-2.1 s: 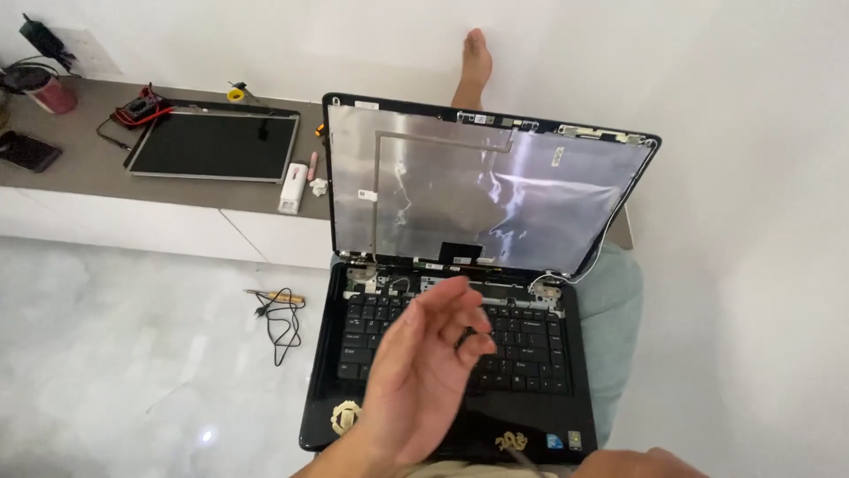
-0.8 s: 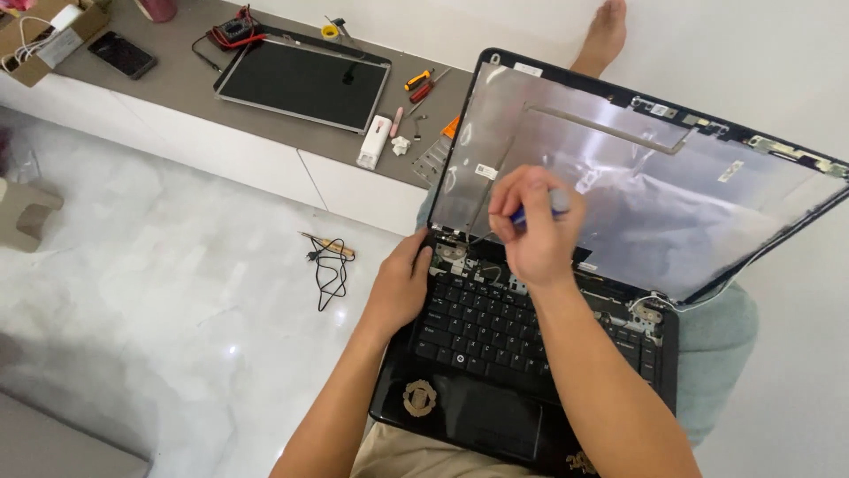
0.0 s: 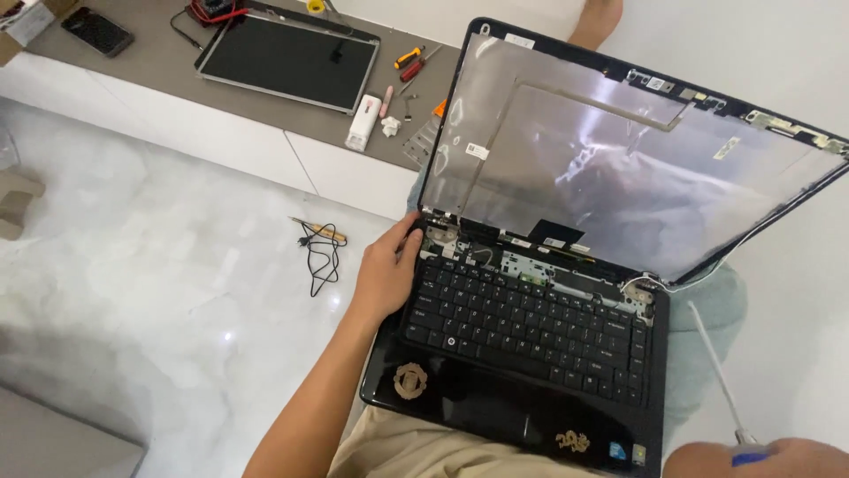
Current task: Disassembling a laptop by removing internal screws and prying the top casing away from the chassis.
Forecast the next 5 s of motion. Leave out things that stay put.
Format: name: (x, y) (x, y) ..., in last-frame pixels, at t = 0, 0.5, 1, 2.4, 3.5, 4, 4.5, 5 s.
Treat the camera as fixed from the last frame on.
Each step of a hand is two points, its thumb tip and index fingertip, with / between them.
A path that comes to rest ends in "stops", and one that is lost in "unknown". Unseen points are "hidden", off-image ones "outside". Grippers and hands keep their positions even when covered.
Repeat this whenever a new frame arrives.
blue-handled screwdriver: (740, 438) (631, 336) (498, 209) (471, 200) (479, 200) (481, 198) (487, 199) (483, 210)
black laptop with screen panel removed: (544, 263) (546, 265) (544, 266) (554, 265) (567, 269) stops
left hand: (418, 232)/(415, 214) (415, 239)/(418, 220) (412, 236)/(418, 220) (421, 234)/(420, 185) (470, 227)/(475, 210) (482, 230)/(482, 197) (477, 221)/(473, 204) (467, 229)/(467, 202)
right hand: (668, 407)/(678, 417) (674, 320)/(649, 285) (484, 184)/(494, 192) (461, 176)/(499, 206) (476, 186)/(493, 196) (482, 193)/(484, 173) (483, 204)/(467, 162) (469, 205)/(459, 172)

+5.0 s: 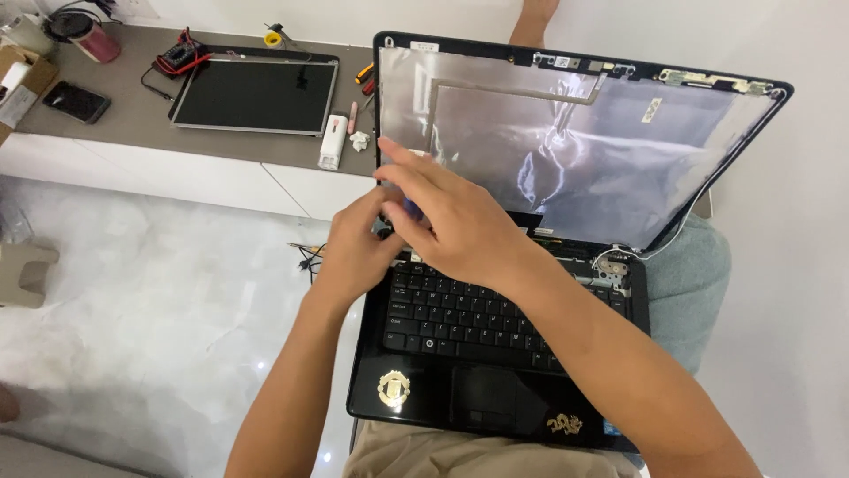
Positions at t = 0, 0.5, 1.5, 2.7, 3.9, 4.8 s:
blue-handled screwdriver: (413, 210) (412, 205) (412, 194) (422, 197) (469, 187) (429, 201)
left hand: (416, 228)/(410, 203) (427, 222)/(415, 196) (420, 234)/(420, 198) (405, 246)/(409, 236) (415, 243)/(411, 240) (365, 225)/(366, 214)
right hand: (397, 207)/(382, 178) (386, 197)/(370, 169) (390, 187)/(365, 151) (413, 207)/(397, 147) (475, 192)/(470, 140) (427, 211)/(418, 165)

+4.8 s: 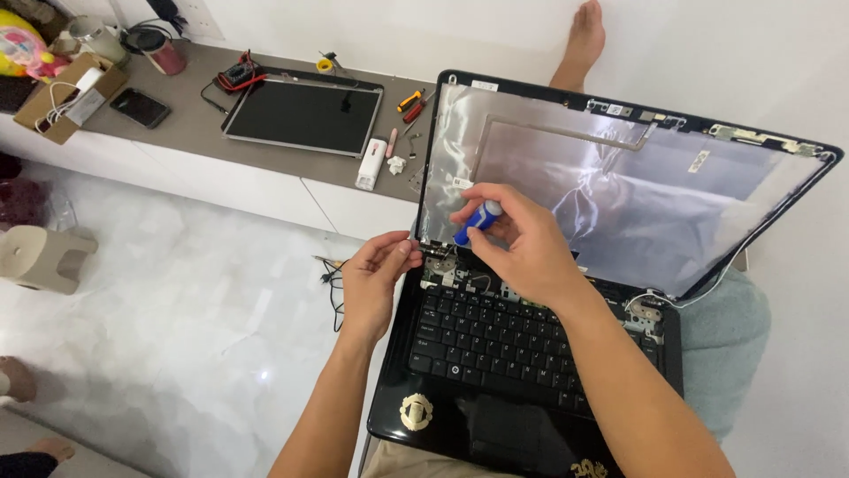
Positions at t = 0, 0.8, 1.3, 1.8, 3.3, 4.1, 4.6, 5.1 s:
blue-handled screwdriver: (471, 227) (456, 223) (456, 227) (458, 228) (445, 235) stops
left hand: (404, 246)/(405, 236) (383, 241)/(388, 236) (366, 247)/(364, 257) (376, 236)/(409, 231) (435, 260)/(442, 235) (447, 250)/(434, 254) (446, 248)/(433, 249) (452, 250)/(429, 247)
right hand: (468, 236)/(464, 194) (453, 226)/(441, 194) (457, 233)/(437, 202) (458, 235)/(438, 207) (431, 217)/(424, 184) (438, 226)/(429, 189) (430, 225)/(431, 207) (429, 225)/(422, 213)

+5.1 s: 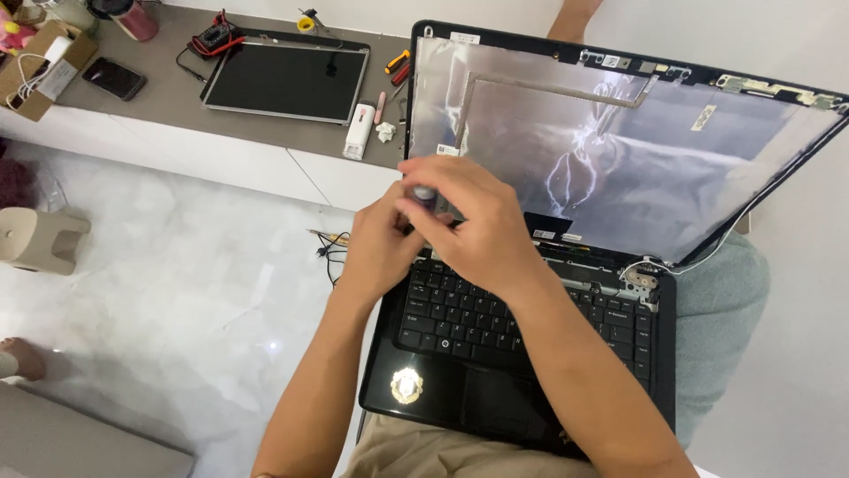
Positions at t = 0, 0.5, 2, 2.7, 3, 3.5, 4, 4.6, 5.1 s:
blue-handled screwdriver: (424, 203) (427, 212) (424, 204) (431, 213) (416, 201) (428, 191) (433, 195) (526, 414) (538, 369)
left hand: (439, 224)/(414, 222) (438, 234)/(423, 223) (420, 238)/(420, 223) (436, 238)/(427, 221) (436, 245)/(423, 217) (414, 255)/(421, 237) (421, 251)/(420, 246) (324, 220)/(323, 238) (328, 236)/(325, 235)
right hand: (411, 198)/(402, 185) (405, 206)/(387, 187) (404, 207)/(389, 164) (399, 200)/(385, 159) (398, 204)/(386, 155) (420, 195)/(406, 140) (429, 190)/(420, 136) (526, 401)/(552, 422) (510, 439)/(498, 442)

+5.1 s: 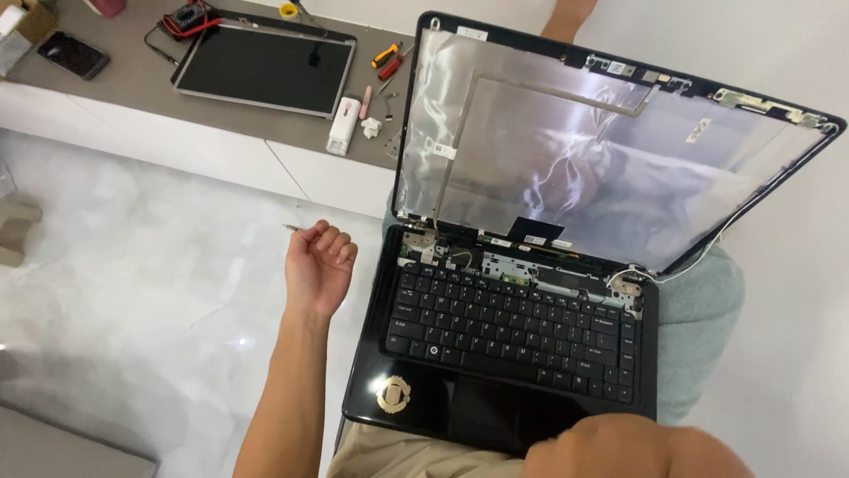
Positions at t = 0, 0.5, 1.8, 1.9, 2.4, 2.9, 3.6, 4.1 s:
blue-handled screwdriver: (538, 384) (537, 359) hidden hidden (557, 353) (789, 311) (722, 287) (732, 285)
left hand: (317, 231)/(315, 230) (341, 211)/(344, 203) (429, 158)/(429, 162) (427, 158)/(425, 163) (374, 109)/(417, 105) (394, 149)/(400, 142) (418, 158)/(432, 181) (418, 161)/(429, 184)
right hand: (506, 454)/(493, 456) (498, 312)/(491, 321) unknown

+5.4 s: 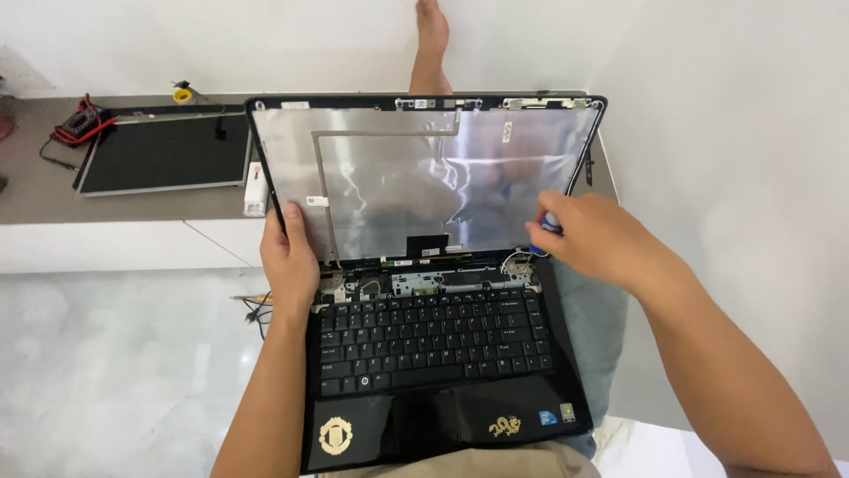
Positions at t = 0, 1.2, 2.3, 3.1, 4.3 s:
blue-handled screwdriver: (543, 239) (552, 241) (543, 247) (547, 242) (581, 244)
left hand: (291, 208)/(306, 226) (286, 210)/(300, 210) (288, 211)/(299, 205) (287, 210)/(300, 210) (453, 264)/(463, 246)
right hand: (530, 219)/(549, 227) (533, 254)/(532, 228) (550, 226)/(532, 183) (551, 230)/(535, 193) (670, 193)/(596, 208)

